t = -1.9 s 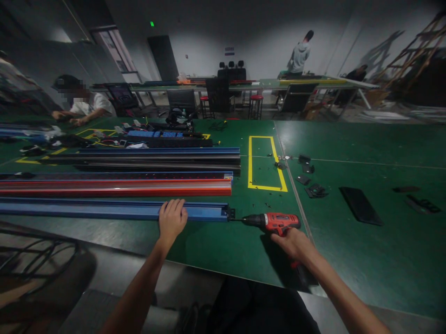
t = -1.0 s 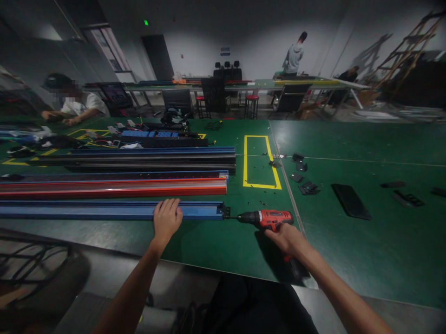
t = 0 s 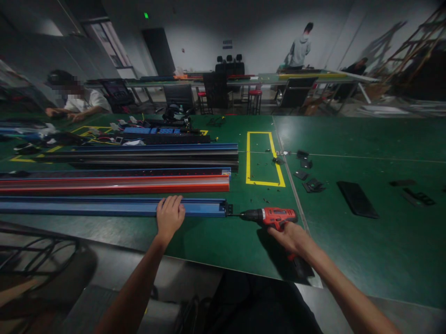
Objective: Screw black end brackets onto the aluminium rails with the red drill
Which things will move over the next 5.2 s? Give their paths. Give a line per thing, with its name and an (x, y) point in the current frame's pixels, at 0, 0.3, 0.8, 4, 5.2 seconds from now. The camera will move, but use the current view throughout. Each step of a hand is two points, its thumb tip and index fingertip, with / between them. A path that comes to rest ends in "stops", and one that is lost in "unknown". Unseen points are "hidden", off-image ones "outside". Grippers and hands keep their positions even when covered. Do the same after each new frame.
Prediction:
red cordless drill: (279, 220) (278, 221) (278, 220) (269, 231) (280, 223)
right hand: (271, 228)/(276, 237) (271, 228)/(277, 237) (271, 228)/(277, 238) (346, 199)/(372, 200) (270, 230)/(283, 238)

